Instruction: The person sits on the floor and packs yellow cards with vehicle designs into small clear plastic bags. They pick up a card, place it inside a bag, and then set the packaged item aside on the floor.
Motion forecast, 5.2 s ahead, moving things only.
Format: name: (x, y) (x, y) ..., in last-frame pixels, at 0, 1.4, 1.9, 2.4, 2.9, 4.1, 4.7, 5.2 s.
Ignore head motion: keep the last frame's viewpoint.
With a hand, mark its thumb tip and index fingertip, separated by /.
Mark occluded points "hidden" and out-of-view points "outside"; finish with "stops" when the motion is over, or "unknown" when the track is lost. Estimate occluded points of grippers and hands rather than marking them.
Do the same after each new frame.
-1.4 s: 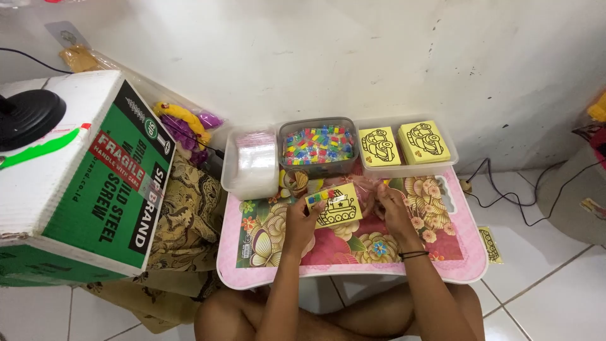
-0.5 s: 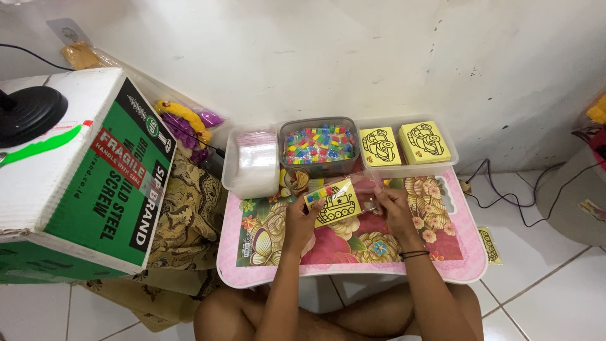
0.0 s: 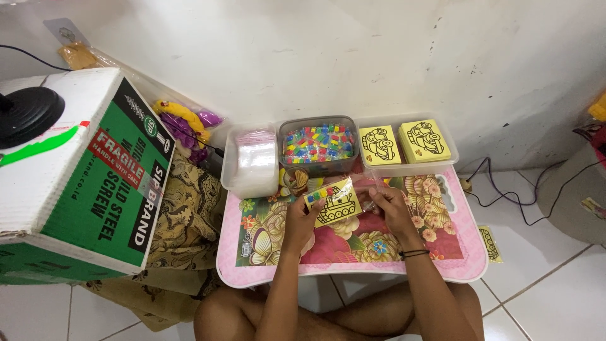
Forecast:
yellow tank card in clear bag with colored strip: (335, 201) (336, 213) (338, 208) stops
thin wooden stick: hidden hidden hidden hidden hidden (294, 177) (372, 168) (388, 184)
right hand: (368, 186)/(364, 202) (316, 195)/(301, 186) (312, 188)/(303, 185) (309, 180)/(304, 184) (307, 177)/(300, 177) (301, 176)/(294, 174) (376, 163)/(373, 166) (390, 188)/(391, 186)

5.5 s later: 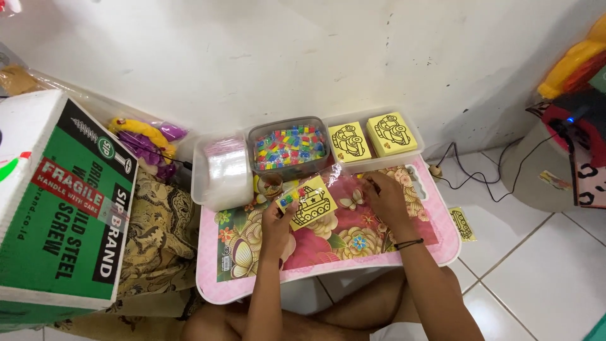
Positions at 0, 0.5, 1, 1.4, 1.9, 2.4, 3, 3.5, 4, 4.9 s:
right hand: (364, 183)/(363, 183) (364, 184)/(367, 187) (363, 184)/(366, 185) (364, 185)/(371, 163) (366, 177)/(366, 176) (366, 185)/(368, 181) (367, 184)/(370, 184) (367, 184)/(371, 184) (365, 186)/(369, 186) (364, 183)/(355, 181)

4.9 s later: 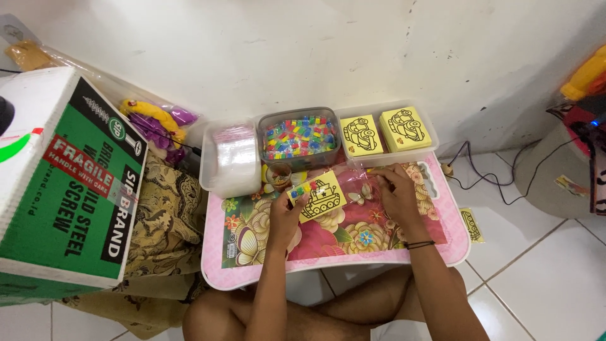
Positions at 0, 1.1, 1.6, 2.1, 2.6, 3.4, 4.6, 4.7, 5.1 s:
yellow tank card in clear bag with colored strip: (319, 196) (323, 204) (318, 202) (318, 204) (320, 205) (314, 200) (333, 197) (334, 199) (331, 216)
left hand: (307, 192)/(308, 196) (313, 204)/(313, 201) (311, 204)/(309, 196) (313, 205)/(311, 194) (313, 206)/(310, 194) (308, 202)/(304, 193) (312, 205)/(315, 208) (313, 200)/(315, 197) (316, 205)/(315, 206)
right hand: (377, 178)/(368, 175) (336, 204)/(335, 197) (337, 205)/(338, 199) (334, 207)/(333, 204) (335, 210)/(329, 207) (351, 180)/(352, 191) (347, 196)/(339, 188) (350, 193)/(343, 184) (344, 204)/(336, 185)

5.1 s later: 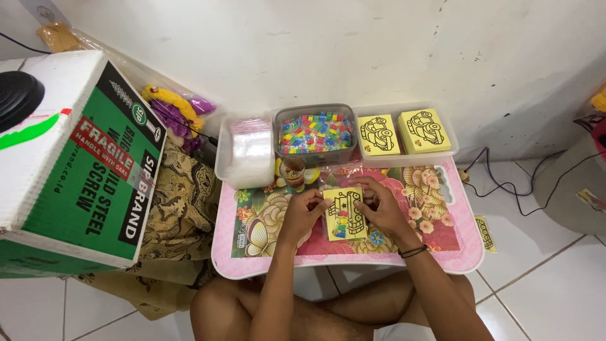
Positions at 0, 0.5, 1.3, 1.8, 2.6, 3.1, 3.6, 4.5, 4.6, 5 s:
left hand: (330, 202)/(329, 202) (328, 198)/(327, 199) (330, 198)/(328, 198) (324, 193)/(317, 194) (326, 192)/(328, 195) (323, 188)/(329, 199) (322, 190)/(328, 201) (327, 191)/(328, 203) (326, 190)/(329, 201) (337, 202)/(336, 194)
right hand: (358, 202)/(352, 182) (356, 201)/(353, 178) (358, 196)/(355, 173) (359, 197)/(358, 176) (363, 191)/(362, 192) (364, 189)/(362, 189) (367, 183)/(362, 185) (363, 187)/(363, 191) (362, 187)/(365, 190) (352, 198)/(346, 186)

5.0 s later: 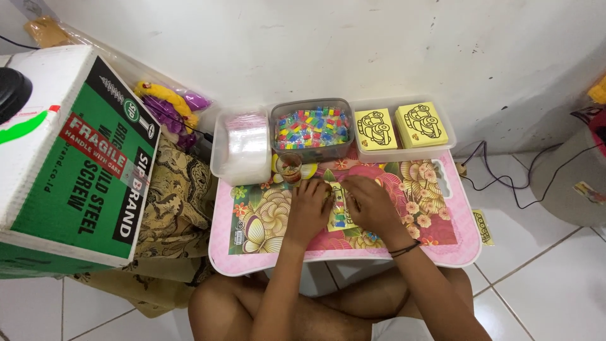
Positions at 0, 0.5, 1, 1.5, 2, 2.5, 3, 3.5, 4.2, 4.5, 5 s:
left hand: (333, 198)/(332, 191) (333, 196)/(330, 177) (335, 197)/(331, 175) (335, 197)/(332, 174) (338, 202)/(334, 182) (328, 193)/(322, 174) stops
right hand: (347, 194)/(342, 182) (338, 201)/(332, 180) (339, 201)/(332, 179) (345, 194)/(345, 176) (352, 197)/(354, 179) (357, 188)/(364, 172) (357, 186)/(354, 181) (362, 185)/(359, 189) (362, 184)/(361, 187) (358, 190)/(360, 186) (359, 188)/(362, 187)

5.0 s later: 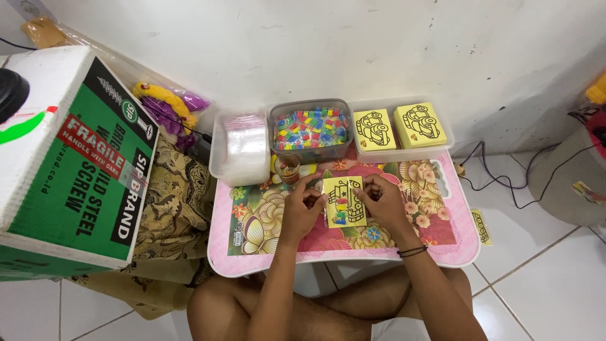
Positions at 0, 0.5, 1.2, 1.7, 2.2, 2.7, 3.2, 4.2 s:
yellow tank card in clear bag with colored strip: (344, 202) (344, 199) (345, 200) (345, 210) (345, 215) (343, 214) (342, 210) (346, 204)
left hand: (325, 198)/(320, 176) (326, 193)/(325, 190) (322, 191)/(326, 198) (327, 196)/(326, 196) (328, 197)/(329, 197) (322, 193)/(329, 197) (318, 190)/(325, 196) (317, 190)/(321, 203)

